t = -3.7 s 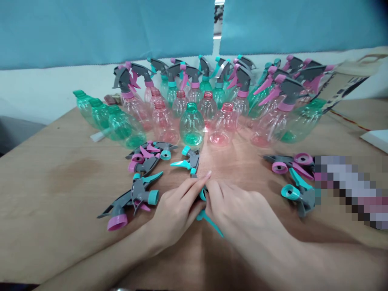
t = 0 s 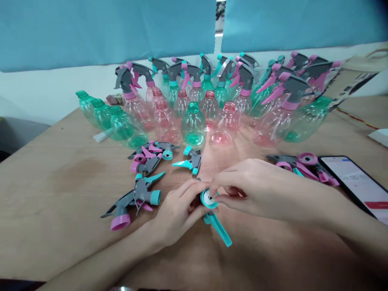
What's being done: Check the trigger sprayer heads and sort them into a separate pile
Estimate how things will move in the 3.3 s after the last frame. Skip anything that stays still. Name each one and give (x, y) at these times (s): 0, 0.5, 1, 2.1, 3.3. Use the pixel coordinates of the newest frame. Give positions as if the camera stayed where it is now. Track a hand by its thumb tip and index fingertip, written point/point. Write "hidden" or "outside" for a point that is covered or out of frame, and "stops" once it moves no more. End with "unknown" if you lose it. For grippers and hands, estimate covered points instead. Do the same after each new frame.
small white ring gasket: (210, 197) (209, 197) (211, 200) hidden (212, 206)
right hand: (223, 198)/(234, 202) (224, 198)/(228, 202) (226, 198)/(231, 205) (217, 200)/(220, 210) unknown

